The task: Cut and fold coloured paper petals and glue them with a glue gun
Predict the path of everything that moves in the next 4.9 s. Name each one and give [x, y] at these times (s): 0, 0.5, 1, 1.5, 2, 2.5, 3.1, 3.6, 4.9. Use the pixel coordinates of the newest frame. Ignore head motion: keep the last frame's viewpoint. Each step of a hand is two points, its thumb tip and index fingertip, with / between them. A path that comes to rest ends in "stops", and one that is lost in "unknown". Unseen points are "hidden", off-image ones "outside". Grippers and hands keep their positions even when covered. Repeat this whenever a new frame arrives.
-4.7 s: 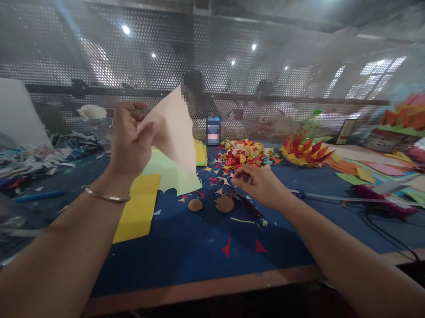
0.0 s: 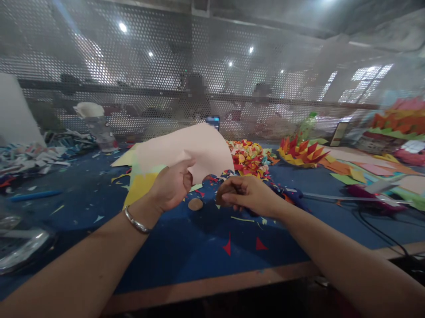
pale pink paper sheet: [189, 150] [199, 159] [214, 167] [213, 167] [207, 171] [201, 165] [204, 169] [202, 167] [204, 170]
larger brown cardboard disc: [225, 193] [232, 180] [233, 176] [233, 174] [227, 175] [221, 179] [223, 176] [218, 175] [222, 178]
right hand: [224, 198]/[220, 196] [230, 179]/[228, 178] [233, 174]/[231, 172] [233, 173]/[235, 170] [229, 178]/[233, 174] [225, 190]/[225, 170] [225, 187]/[228, 169] [227, 183]/[230, 171] [235, 171]/[238, 176]

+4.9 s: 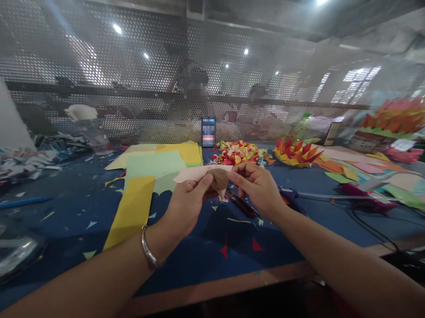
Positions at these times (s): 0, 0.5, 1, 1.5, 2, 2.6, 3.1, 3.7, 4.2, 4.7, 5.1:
pale pink paper sheet: [199, 172] [197, 169] [193, 170] [192, 170] [195, 168] [193, 167] [211, 166] [221, 162] [194, 155] [192, 156] [190, 158]
larger brown cardboard disc: [217, 179] [217, 179] [217, 179] [216, 178] [213, 179] [210, 175] [221, 185] [218, 187] [202, 173] stops
small scissors: [242, 205] [242, 205] [242, 205] [242, 205] [242, 205] [242, 205] [242, 205] [242, 205] [232, 196] [237, 200] [230, 179]
left hand: [218, 175]/[223, 174] [215, 175]/[222, 173] [209, 172]/[218, 173] [212, 172]/[218, 179] [218, 177]/[219, 180] [216, 175]/[216, 180] [224, 185]/[204, 206] [229, 186]/[216, 197] [209, 171]/[202, 178] [210, 170]/[208, 175] [211, 170]/[209, 175]
right hand: [230, 172]/[233, 177] [220, 190]/[220, 170] [219, 191]/[220, 170] [220, 191]/[220, 170] [226, 179]/[228, 170] [222, 184]/[223, 173] [228, 178]/[231, 183] [228, 179]/[230, 188] [238, 201]/[241, 202] [229, 191]/[231, 195] [224, 187]/[225, 181]

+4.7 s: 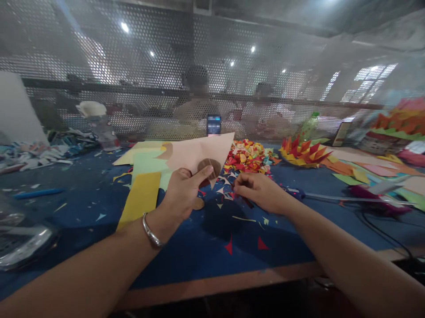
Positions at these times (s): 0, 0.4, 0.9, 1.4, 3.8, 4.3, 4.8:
pale pink paper sheet: [199, 153] [197, 155] [191, 157] [197, 159] [211, 149] stops
small scissors: [244, 198] [238, 177] [232, 173] stops
right hand: [236, 189]/[237, 193] [230, 184]/[231, 179] [232, 175]/[232, 183] [232, 173]/[238, 186] [237, 176]/[233, 181] stops

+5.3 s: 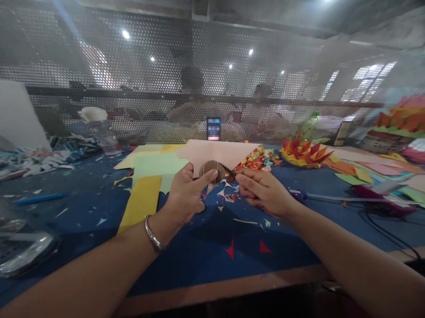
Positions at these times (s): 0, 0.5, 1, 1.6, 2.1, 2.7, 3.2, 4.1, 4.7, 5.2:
pale pink paper sheet: [216, 153] [220, 152] [221, 156] [223, 160] [218, 164] [222, 161] [231, 162] [218, 160] stops
left hand: [222, 171]/[212, 163] [223, 171]/[218, 167] [221, 172]/[218, 168] [218, 171]/[215, 166] [223, 175]/[219, 167] [222, 172]/[214, 164] [227, 177]/[225, 171] [221, 174]/[218, 172] [223, 175]/[221, 169] [222, 177]/[221, 168]
right hand: [236, 176]/[241, 187] [236, 176]/[239, 187] [235, 175]/[235, 185] [237, 174]/[231, 184] [237, 174]/[232, 184] [237, 175]/[232, 185] [237, 176]/[236, 185] [238, 175]/[234, 185] stops

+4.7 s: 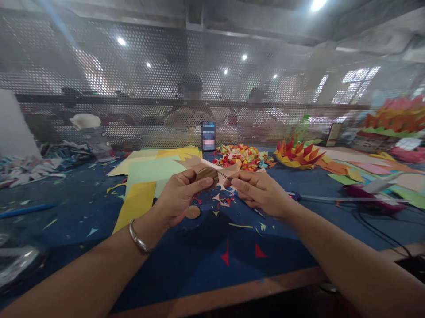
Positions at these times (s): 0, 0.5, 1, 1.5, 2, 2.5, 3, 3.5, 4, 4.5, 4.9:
pale pink paper sheet: [212, 167] [213, 168] [214, 170] [215, 174] [216, 176] [216, 179] [216, 180] [214, 172] [213, 173] [216, 168] [219, 163]
larger brown cardboard disc: [207, 177] [207, 179] [209, 183] [210, 187] [210, 190] [210, 191] [210, 194] [211, 188] [213, 188] [207, 178] [199, 174]
small scissors: [228, 178] [229, 179] [228, 180] [229, 184] [228, 186] [228, 188] [228, 187] [227, 182] [226, 181] [227, 178] [223, 177]
left hand: [216, 180]/[214, 173] [216, 182]/[215, 173] [216, 186]/[216, 181] [216, 193]/[217, 188] [218, 197]/[217, 190] [219, 198]/[217, 192] [219, 203]/[221, 196] [219, 197]/[215, 186] [223, 196]/[217, 190] [216, 177]/[217, 175] [207, 172]/[210, 170]
right hand: [231, 181]/[229, 189] [233, 181]/[227, 188] [234, 183]/[226, 188] [236, 188]/[224, 189] [236, 190]/[226, 191] [237, 192]/[230, 197] [236, 196]/[231, 200] [230, 197]/[229, 190] [223, 192]/[228, 194] [230, 177]/[229, 183] [227, 183]/[226, 193]

